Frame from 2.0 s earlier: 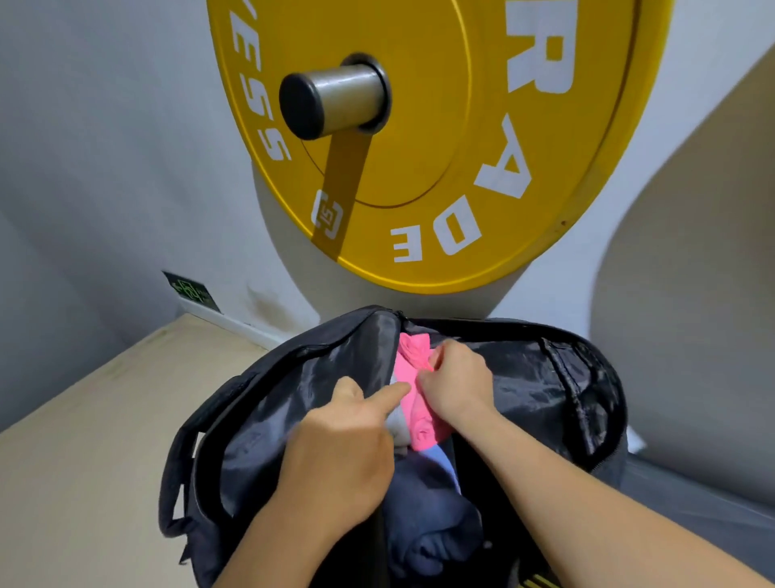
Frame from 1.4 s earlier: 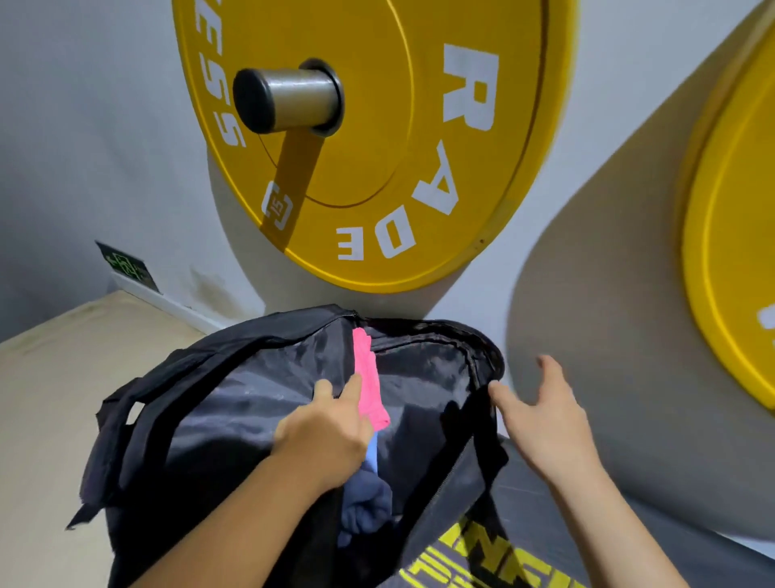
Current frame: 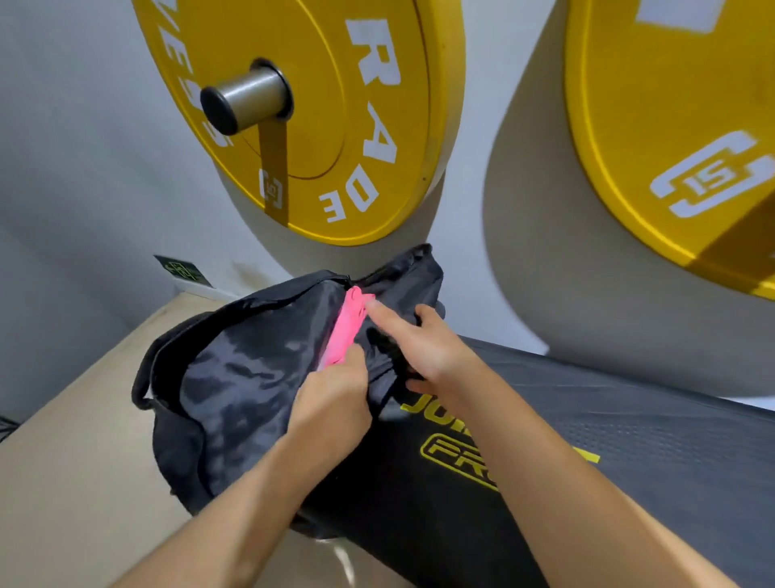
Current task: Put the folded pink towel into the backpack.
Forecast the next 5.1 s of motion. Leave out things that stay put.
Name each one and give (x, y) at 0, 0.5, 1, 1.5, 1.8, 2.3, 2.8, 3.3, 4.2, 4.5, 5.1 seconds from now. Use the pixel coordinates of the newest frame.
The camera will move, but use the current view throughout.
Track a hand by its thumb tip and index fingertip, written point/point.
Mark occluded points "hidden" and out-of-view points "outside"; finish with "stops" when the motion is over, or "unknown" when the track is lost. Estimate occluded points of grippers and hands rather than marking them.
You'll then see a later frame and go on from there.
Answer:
folded pink towel: (346, 327) (454, 367) (454, 367) hidden hidden hidden hidden hidden hidden hidden hidden
black Adidas backpack: (285, 388) (391, 430) (389, 454) (429, 520) (471, 502) (572, 467) (575, 384) (558, 399) (651, 518) outside outside
left hand: (352, 388)/(351, 354) (348, 358)/(362, 332) (220, 429)/(234, 403) (370, 45)/outside outside (476, 297)/(439, 49) (531, 287)/(537, 171) (463, 301)/(354, 246) (755, 451)/outside outside outside
right hand: (365, 299)/(414, 299) (560, 349)/(532, 309) (570, 324)/(548, 310) (511, 204)/(447, 291) (531, 330)/(556, 231) (636, 204)/(569, 84) (721, 395)/(708, 277) (740, 390)/outside outside unknown

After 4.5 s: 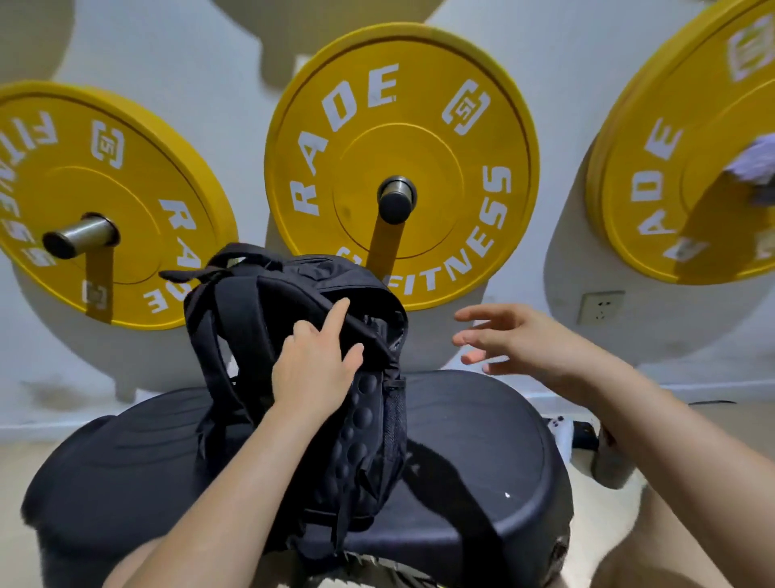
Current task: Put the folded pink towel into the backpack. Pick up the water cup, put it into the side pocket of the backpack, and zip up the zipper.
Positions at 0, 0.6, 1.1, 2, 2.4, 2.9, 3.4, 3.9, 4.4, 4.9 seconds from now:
black Adidas backpack: (309, 394) (303, 405) (283, 406) (362, 369) (362, 334) (300, 390) (300, 390) (300, 390) (309, 392) (310, 387)
black shaker bottle with orange cap: (614, 461) (614, 461) (614, 461) (614, 461) (614, 461) (624, 436) (629, 401) (523, 328) (471, 354) (403, 359)
left hand: (358, 342)/(340, 295) (308, 343)/(313, 356) (204, 360)/(240, 349) (397, 284)/(399, 247) (454, 315)/(473, 299) (609, 412)/(627, 404) (631, 392)/(605, 349) (559, 290)/(539, 275) (316, 380)/(345, 343) (319, 335)/(343, 349)
right hand: (458, 338)/(449, 319) (379, 335)/(418, 309) (346, 312)/(324, 273) (454, 295)/(454, 269) (575, 317)/(561, 315) (628, 442)/(652, 400) (629, 370)/(636, 329) (556, 263)/(517, 273) (461, 328)/(452, 307) (428, 321)/(386, 321)

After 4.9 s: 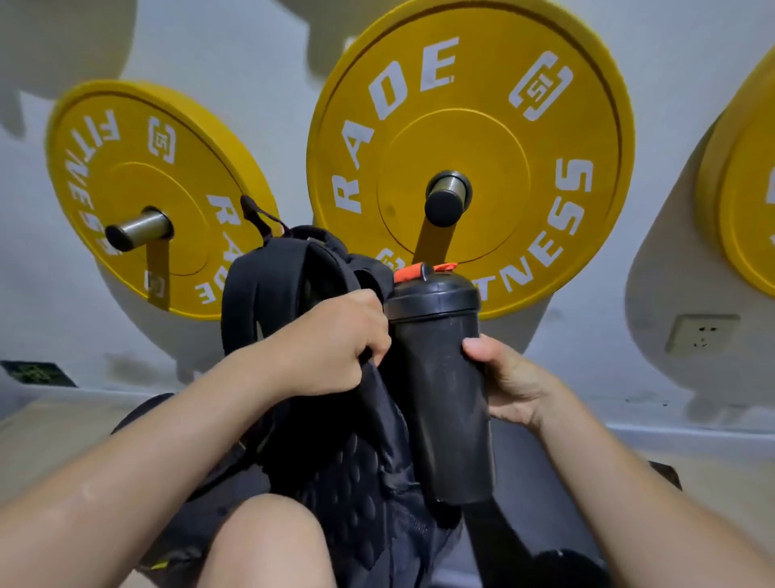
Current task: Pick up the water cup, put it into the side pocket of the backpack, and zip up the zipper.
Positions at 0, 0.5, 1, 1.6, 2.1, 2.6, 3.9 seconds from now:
black Adidas backpack: (327, 418) (288, 432) (272, 421) (279, 420) (261, 441) (278, 423) (258, 436)
black shaker bottle with orange cap: (441, 386) (403, 404) (359, 455) (330, 409) (314, 402) (326, 359) (293, 292)
left hand: (341, 358)/(368, 375) (259, 374)/(278, 359) (284, 336)/(294, 337) (259, 299)/(283, 286) (290, 352)/(283, 328) (311, 337)/(320, 338) (341, 358)/(342, 359)
right hand: (470, 358)/(420, 347) (417, 356)/(362, 374) (354, 450)/(314, 398) (319, 416)/(303, 358) (351, 368)/(309, 364) (368, 281)/(313, 312) (258, 279)/(316, 282)

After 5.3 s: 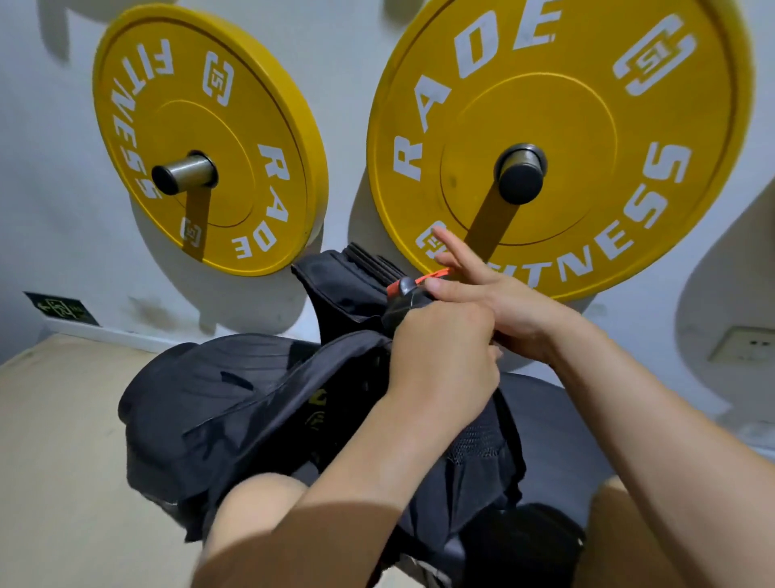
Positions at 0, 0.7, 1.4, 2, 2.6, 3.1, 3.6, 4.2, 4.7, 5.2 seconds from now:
black Adidas backpack: (351, 418) (425, 455) (423, 446) (421, 430) (459, 465) (499, 483) (442, 439) (453, 456) (465, 468) (513, 419)
black shaker bottle with orange cap: (409, 307) outside (679, 520) (667, 337) (722, 515) stops
left hand: (495, 331)/(485, 327) (412, 496)/(428, 423) (432, 341)/(435, 329) (446, 376)/(445, 372) (542, 434)/(518, 361) (516, 395)/(567, 357) (237, 467)/(303, 397) (349, 504)/(399, 449) (424, 431)/(406, 408) (454, 368)/(439, 296)
right hand: (421, 279)/(413, 236) (573, 470)/(528, 399) (497, 495)/(592, 399) (560, 392)/(588, 291) (582, 503)/(563, 406) (506, 417)/(541, 404) (454, 309)/(454, 327) (463, 355)/(452, 340) (499, 404)/(417, 361) (492, 347)/(490, 313)

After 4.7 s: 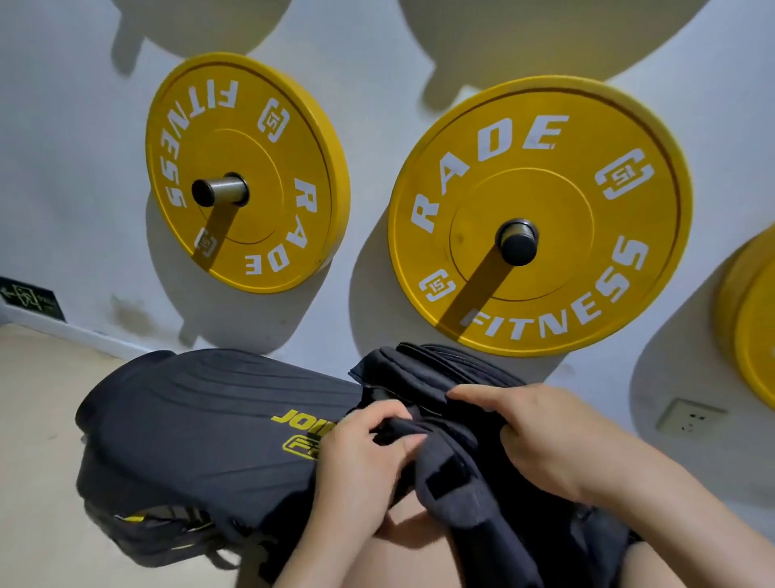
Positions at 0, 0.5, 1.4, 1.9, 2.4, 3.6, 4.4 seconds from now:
black Adidas backpack: (466, 473) (509, 434) (406, 392) (409, 413) (408, 424) (367, 419) (341, 392)
left hand: (431, 441)/(417, 418) (461, 389)/(457, 326) (389, 346)/(392, 326) (356, 378)/(385, 361) (279, 431)/(300, 425) (209, 413)/(235, 406) (291, 296)/(292, 298)
right hand: (500, 419)/(434, 377) (497, 372)/(496, 345) (452, 301)/(437, 283) (372, 358)/(373, 349) (324, 372)/(327, 371) (385, 338)/(372, 347) (436, 303)/(445, 295)

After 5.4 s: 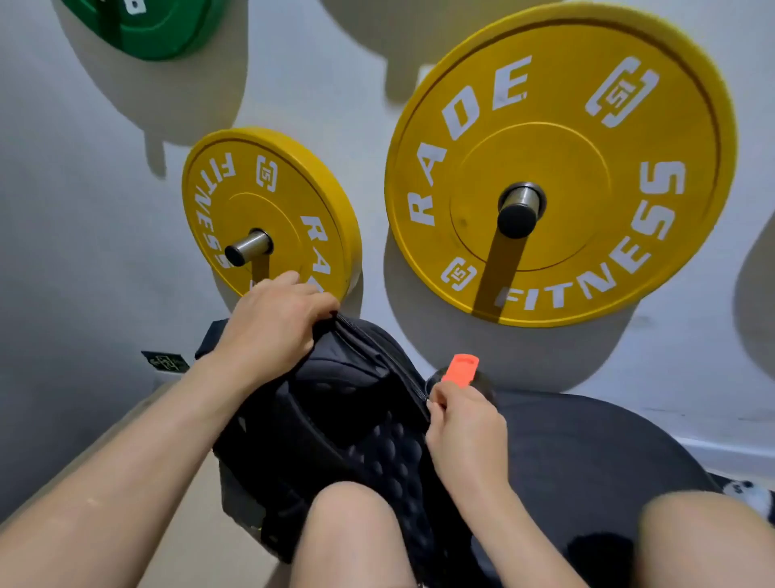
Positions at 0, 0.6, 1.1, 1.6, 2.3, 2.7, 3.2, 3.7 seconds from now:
black Adidas backpack: (339, 424) (337, 445) (342, 448) (322, 446) (417, 392) (411, 394) (416, 410) (384, 385)
left hand: (303, 318)/(327, 316) (375, 396)/(379, 394) (379, 393)/(381, 378) (282, 380)/(307, 359) (283, 261)/(326, 211) (383, 455)/(370, 379) (365, 387)/(347, 357) (382, 375)/(371, 317)
right hand: (432, 406)/(430, 410) (437, 434)/(430, 431) (463, 461)/(455, 464) (411, 414)/(411, 387) (331, 296)/(349, 306) (332, 328)/(336, 343) (455, 375)/(470, 362) (422, 361)/(451, 353)

